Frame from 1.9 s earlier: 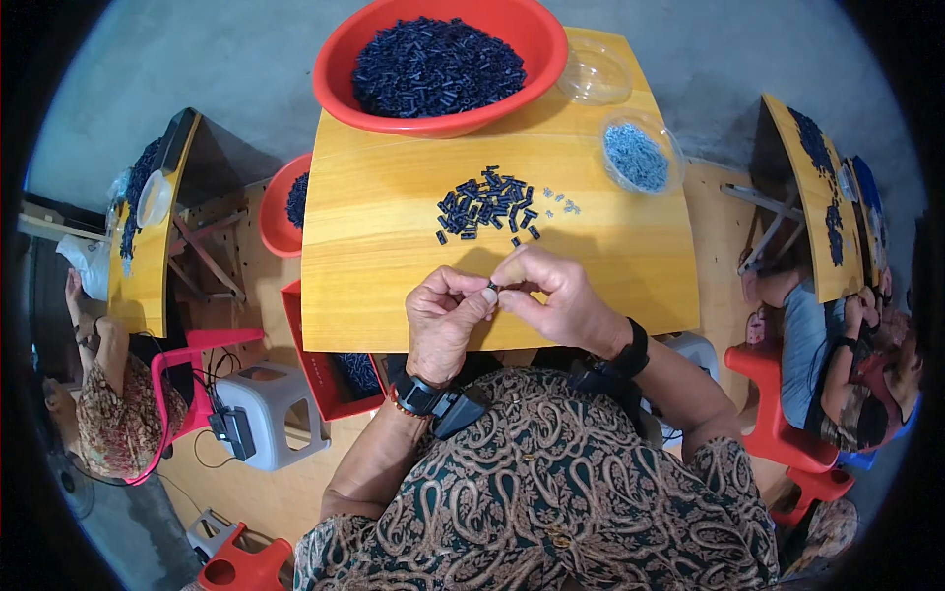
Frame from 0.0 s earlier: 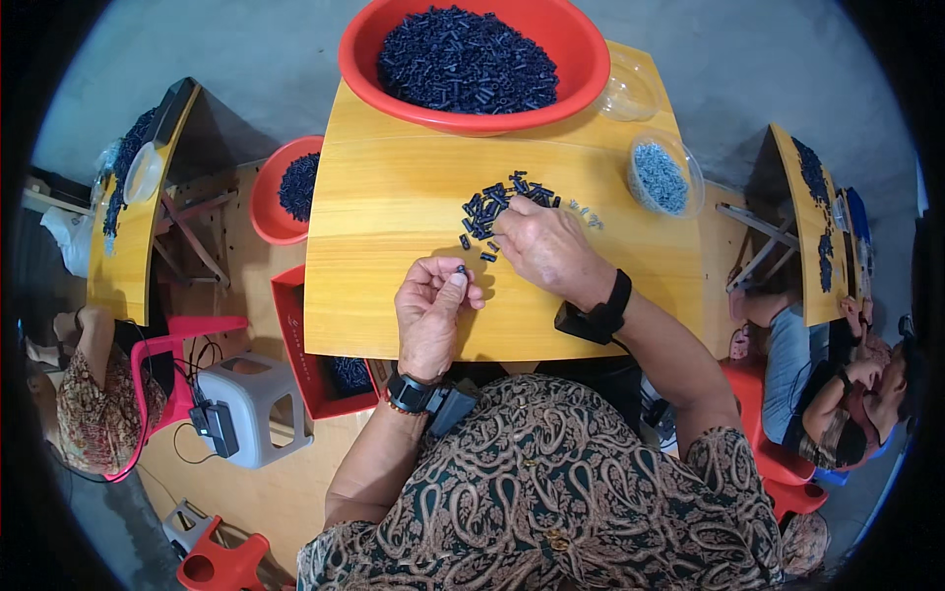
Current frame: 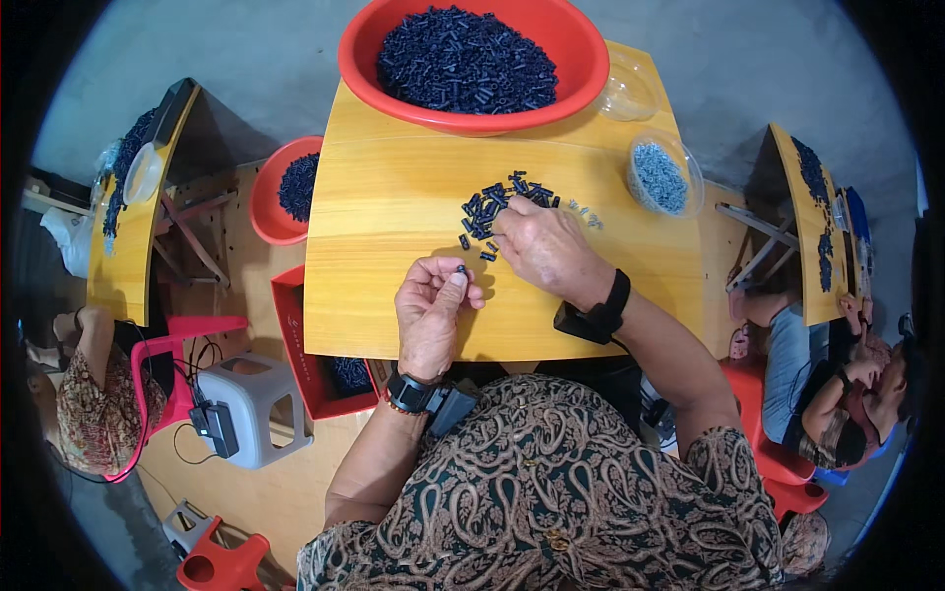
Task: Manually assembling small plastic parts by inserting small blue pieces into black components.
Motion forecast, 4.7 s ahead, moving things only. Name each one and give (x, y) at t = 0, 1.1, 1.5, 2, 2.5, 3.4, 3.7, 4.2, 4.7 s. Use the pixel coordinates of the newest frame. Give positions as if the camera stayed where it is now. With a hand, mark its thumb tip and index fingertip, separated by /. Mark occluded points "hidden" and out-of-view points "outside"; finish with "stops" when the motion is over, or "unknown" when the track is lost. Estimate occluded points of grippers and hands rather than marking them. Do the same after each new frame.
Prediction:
black plastic housing: (461, 270) (483, 282) (490, 286) (494, 289) (501, 290) (498, 287) (498, 295) (485, 300) hidden
black plastic cover piece: hidden (513, 262) (499, 275) (499, 279) (506, 287) (501, 286) (500, 294) (488, 298) hidden
black plastic cover piece: (535, 252) (535, 252) (535, 252) (535, 252) (535, 252) (535, 252) (535, 252) (535, 252) (569, 254)
left hand: (458, 272)/(458, 263) (480, 288)/(479, 278) (483, 288)/(488, 280) (490, 291)/(497, 281) (493, 289)/(502, 282) (487, 290)/(495, 292) (488, 297)/(494, 300) (479, 301)/(483, 302) (272, 352)/(279, 357)
right hand: (507, 239)/(516, 239) (524, 259)/(514, 252) (509, 270)/(501, 263) (510, 273)/(500, 270) (513, 289)/(504, 281) (501, 305)/(501, 286) (501, 317)/(513, 302) (488, 318)/(495, 303) (501, 247)/(505, 243)

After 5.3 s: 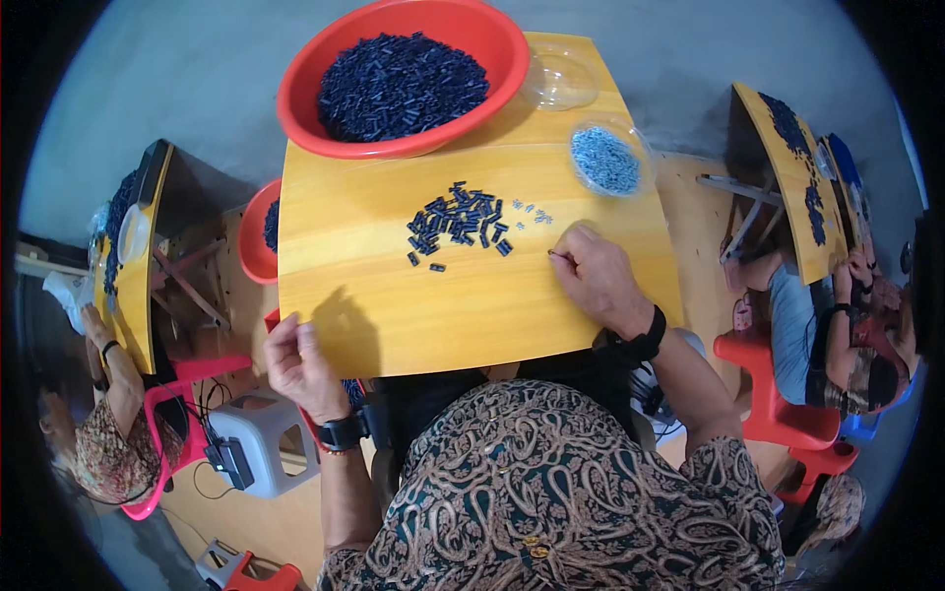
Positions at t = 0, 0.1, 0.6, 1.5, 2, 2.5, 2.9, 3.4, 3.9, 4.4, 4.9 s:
left hand: (303, 329)/(296, 322) (341, 304)/(337, 294) (421, 283)/(427, 268) (436, 285)/(432, 282) stops
right hand: (556, 258)/(564, 256) (553, 258)/(561, 254) (555, 228)/(554, 219) (539, 217)/(533, 207) (534, 214)/(535, 211) (544, 220)/(541, 216) (541, 222)/(536, 217) (533, 226)/(528, 212) (537, 237)/(534, 231) (540, 239)/(538, 236) (535, 257)/(535, 253)

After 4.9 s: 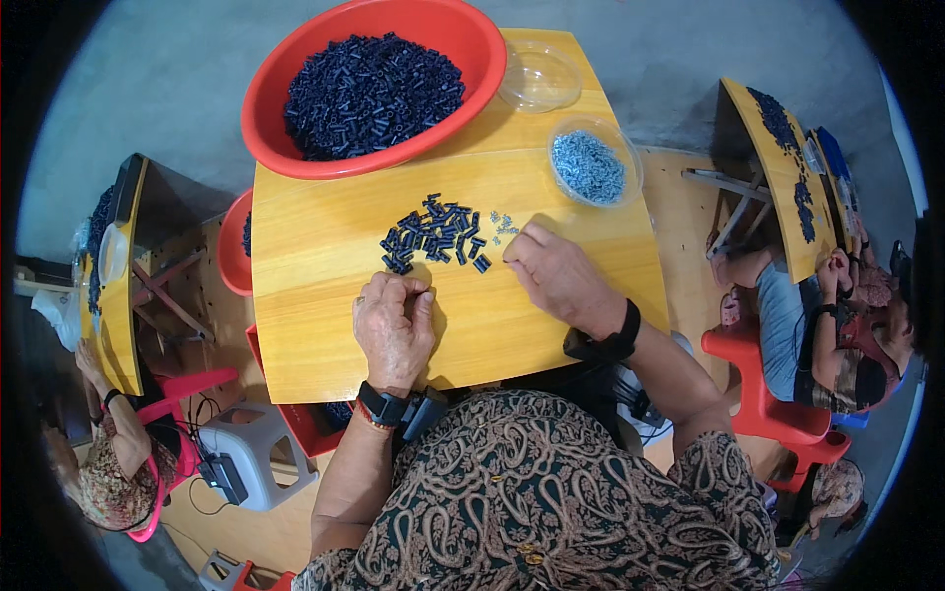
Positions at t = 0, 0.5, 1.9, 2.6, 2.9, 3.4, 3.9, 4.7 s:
black plastic housing: hidden hidden hidden hidden hidden hidden (421, 278) (444, 299)
small light blue insert: hidden hidden hidden hidden hidden (503, 262) (492, 274) (462, 295)
left hand: (424, 292)/(417, 293) (424, 292)/(418, 291) (426, 293)/(420, 291) (428, 292)/(423, 289) (427, 291)/(421, 288) (415, 283)/(410, 280) (419, 283)/(417, 277) (442, 304)/(441, 297)
right hand: (520, 264)/(521, 259) (515, 237)/(511, 220) (522, 225)/(516, 216) (544, 216)/(536, 211) (551, 224)/(542, 221) (510, 264)/(505, 245) (503, 276)/(499, 261) (473, 296)/(461, 284)

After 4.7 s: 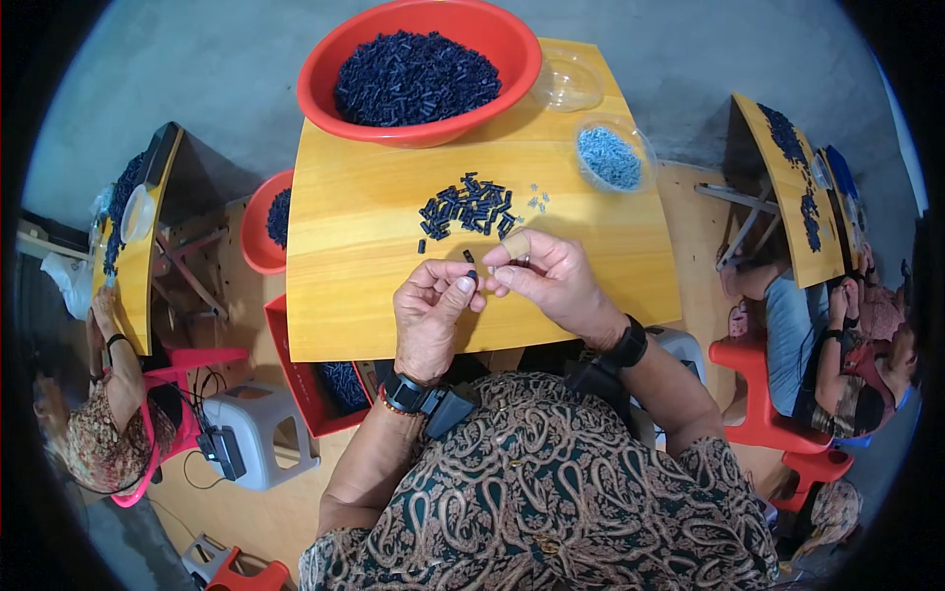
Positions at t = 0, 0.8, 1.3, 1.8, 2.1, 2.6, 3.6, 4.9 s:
black plastic housing: (471, 275) (459, 272) (466, 274) (475, 274) (477, 277) (474, 276) (446, 277) (476, 277)
small light blue insert: (490, 270) (492, 268) (493, 267) (479, 271) (480, 275) (477, 274) (446, 276) (477, 276)
left hand: (469, 280)/(469, 274) (455, 275)/(457, 267) (451, 272)/(454, 259) (457, 276)/(462, 272) (463, 282)/(465, 280) (461, 281)/(460, 279) (438, 281)/(444, 271) (462, 281)/(473, 270)
right hand: (501, 273)/(490, 260) (507, 269)/(500, 260) (508, 269)/(498, 260) (491, 273)/(487, 263) (497, 272)/(490, 264) (494, 275)/(487, 267) (538, 247)/(531, 239) (508, 275)/(502, 262)

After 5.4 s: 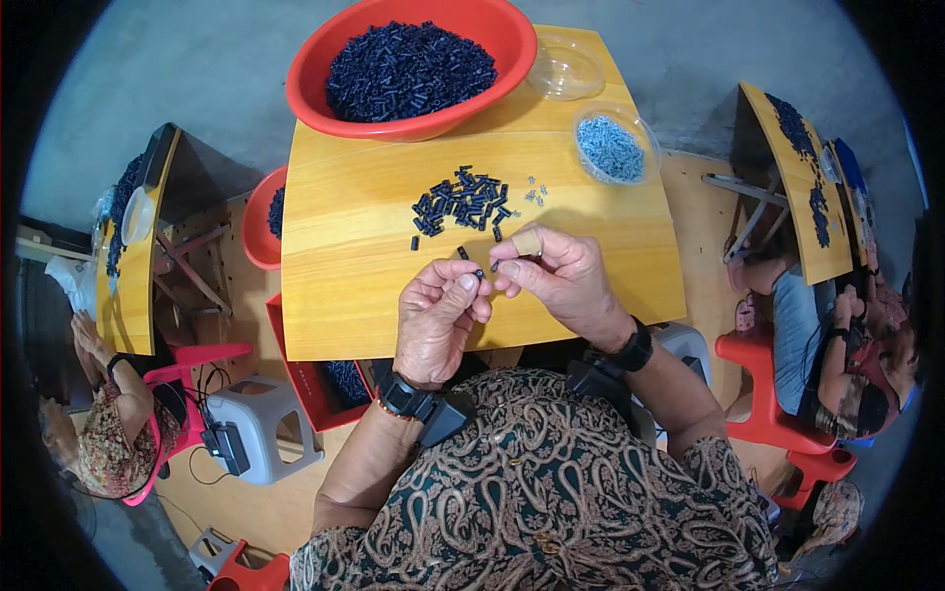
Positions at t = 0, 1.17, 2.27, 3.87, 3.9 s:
black plastic cover piece: (495, 266) (483, 271) (481, 282) hidden hidden
left hand: (465, 277)/(473, 269) (470, 278)/(477, 276) (459, 282)/(470, 281) (302, 300)/(310, 299) (283, 311)/(291, 310)
right hand: (507, 267)/(495, 257) (498, 265)/(491, 263) (480, 296)/(472, 267) (527, 225)/(533, 179) (530, 216)/(536, 171)

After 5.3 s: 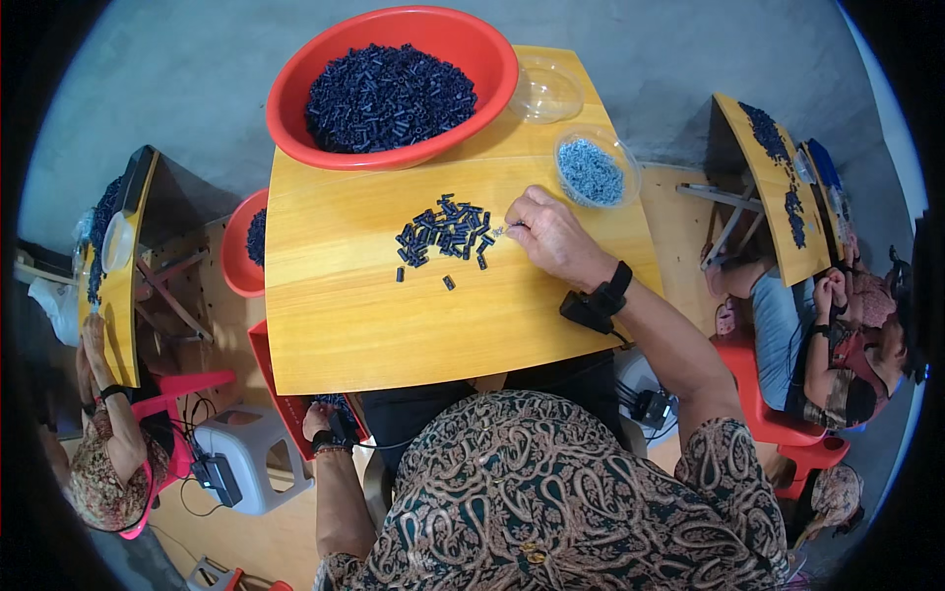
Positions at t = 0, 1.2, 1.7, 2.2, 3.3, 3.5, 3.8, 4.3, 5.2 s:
left hand: (313, 401)/(318, 403) (270, 397)/(259, 398) (278, 343)/(261, 331) (374, 302)/(361, 287) stops
right hand: (514, 232)/(515, 224) (521, 231)/(523, 213) (507, 229)/(508, 220) (511, 200)/(518, 164) (521, 173)/(513, 143) (520, 175)/(511, 145) (523, 195)/(507, 170) (501, 195)/(499, 170) (511, 182)/(506, 173)

